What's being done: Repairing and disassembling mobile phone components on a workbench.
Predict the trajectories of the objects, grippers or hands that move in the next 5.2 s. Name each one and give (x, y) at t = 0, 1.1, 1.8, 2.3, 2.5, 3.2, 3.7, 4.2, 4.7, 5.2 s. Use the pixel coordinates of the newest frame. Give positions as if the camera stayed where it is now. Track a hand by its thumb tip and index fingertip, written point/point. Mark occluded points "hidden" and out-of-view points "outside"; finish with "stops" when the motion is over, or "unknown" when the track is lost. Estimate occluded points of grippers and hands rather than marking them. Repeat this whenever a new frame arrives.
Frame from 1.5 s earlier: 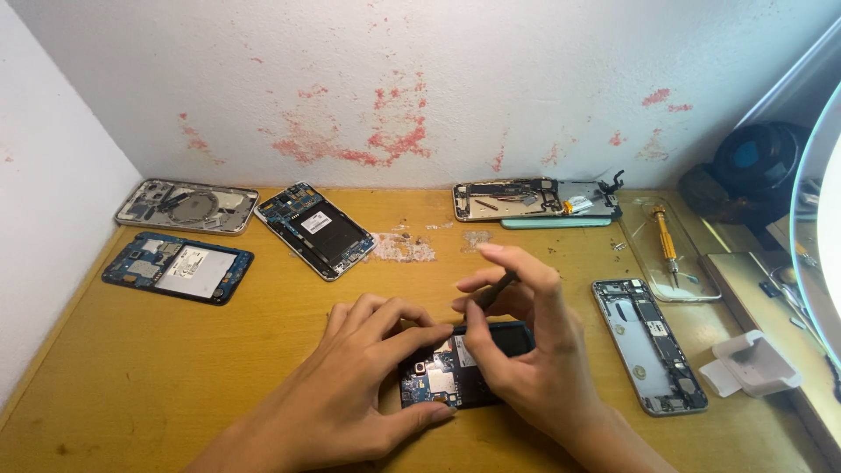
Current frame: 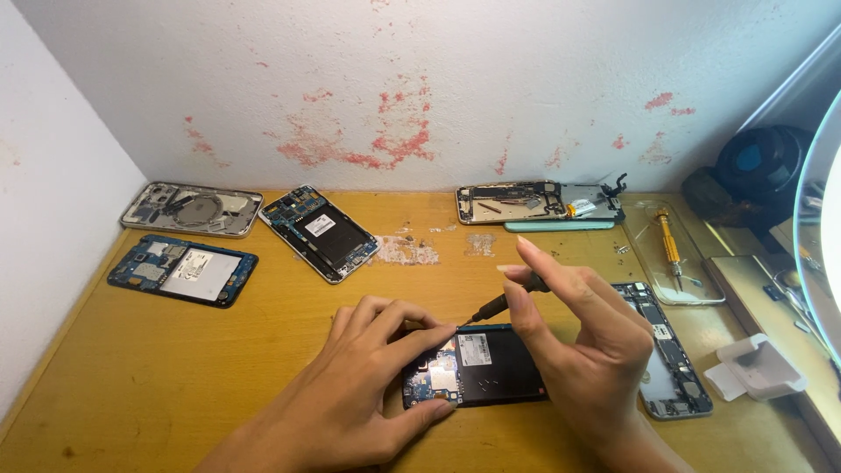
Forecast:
black precision screwdriver: (499, 304) (508, 289) (506, 304) (500, 304) (496, 309) (486, 314) (465, 316) (469, 309) (466, 314) (475, 312)
opened black phone with blue circuit board: (476, 365) (476, 367) (471, 367) (474, 369) (476, 369) (497, 376) stops
left hand: (447, 418)/(451, 338) (447, 415)/(451, 335) (442, 388)/(437, 365) (428, 408)/(413, 321) (423, 415)/(410, 336) (454, 426)/(430, 348) stops
right hand: (523, 291)/(529, 239) (493, 300)/(531, 228) (490, 312)/(524, 238) (485, 314)/(524, 247) (480, 319)/(518, 248) (471, 323)/(501, 252) (456, 300)/(459, 249) (483, 295)/(474, 237) (478, 301)/(471, 247) (488, 301)/(486, 245)

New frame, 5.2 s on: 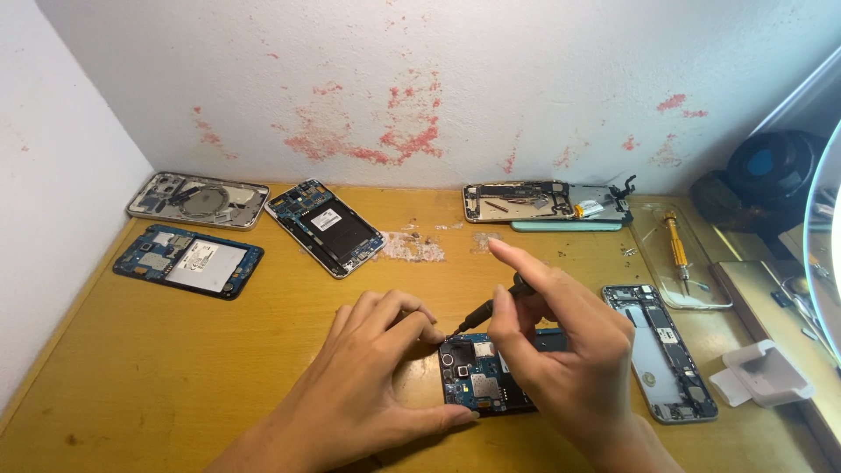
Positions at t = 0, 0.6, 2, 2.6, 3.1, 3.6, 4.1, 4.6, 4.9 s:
black precision screwdriver: (488, 309) (490, 310) (514, 298) (516, 306) (542, 287) (513, 298) (485, 320) (479, 330) (471, 326)
opened black phone with blue circuit board: (509, 373) (508, 372) (510, 372) (467, 359) (471, 358) (462, 359) (478, 368) stops
left hand: (461, 422)/(433, 346) (461, 421)/(433, 345) (464, 423)/(438, 339) (454, 392)/(436, 348) (460, 389)/(465, 361) (417, 403)/(408, 311) (438, 423)/(423, 332) stops
right hand: (500, 298)/(501, 242) (507, 304)/(505, 248) (505, 290)/(540, 238) (511, 294)/(536, 246) (537, 269)/(563, 236) (510, 297)/(552, 226) (469, 332)/(503, 261) (460, 330)/(490, 270) (448, 324)/(478, 263)

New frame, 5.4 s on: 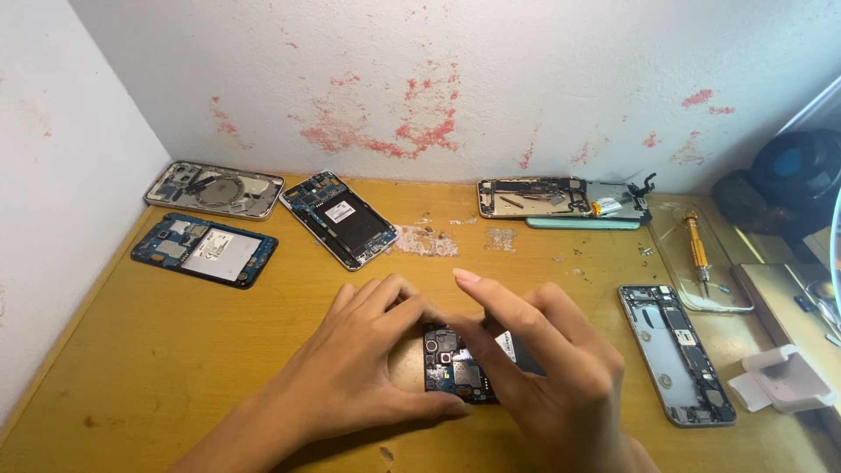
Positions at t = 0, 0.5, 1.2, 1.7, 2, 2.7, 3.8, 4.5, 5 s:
black precision screwdriver: (488, 327) (490, 328) (501, 318) (501, 318) (502, 320) (509, 315) (509, 313) (532, 302) (586, 269)
opened black phone with blue circuit board: (494, 363) (498, 363) (506, 352) (505, 351) (507, 349) (504, 349) (506, 350) (501, 351) (510, 352)
left hand: (454, 417)/(435, 329) (455, 414)/(440, 328) (460, 401)/(450, 317) (460, 399)/(448, 316) (462, 396)/(449, 314) (460, 395)/(447, 312) (461, 394)/(446, 314) (468, 373)/(452, 338) (505, 375)/(502, 316)
right hand: (463, 322)/(474, 272) (501, 316)/(498, 261) (517, 296)/(522, 246) (518, 297)/(522, 249) (518, 308)/(530, 257) (533, 298)/(537, 250) (523, 302)/(534, 247) (553, 276)/(566, 227) (611, 242)/(627, 202)

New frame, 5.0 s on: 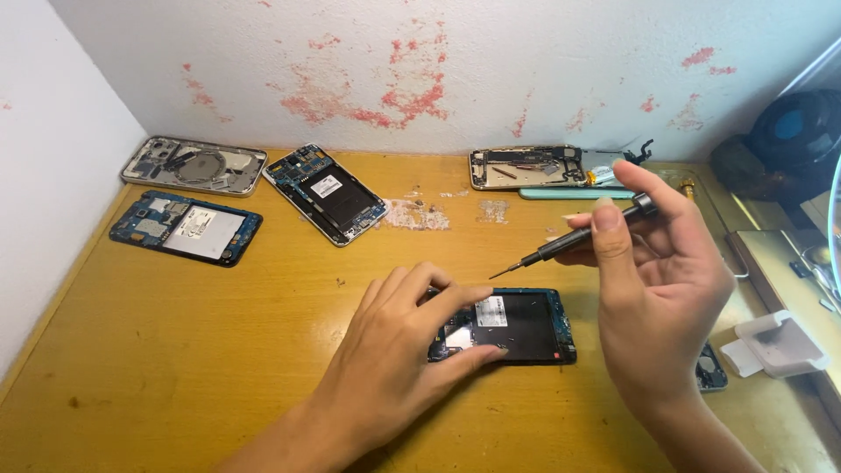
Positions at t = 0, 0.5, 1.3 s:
black precision screwdriver: (574, 239) (488, 296) (481, 302)
left hand: (490, 351)/(486, 291) (441, 375)/(424, 291) (440, 374)/(421, 294)
right hand: (600, 209)/(617, 167) (499, 285)/(510, 228) (492, 293)/(507, 233)

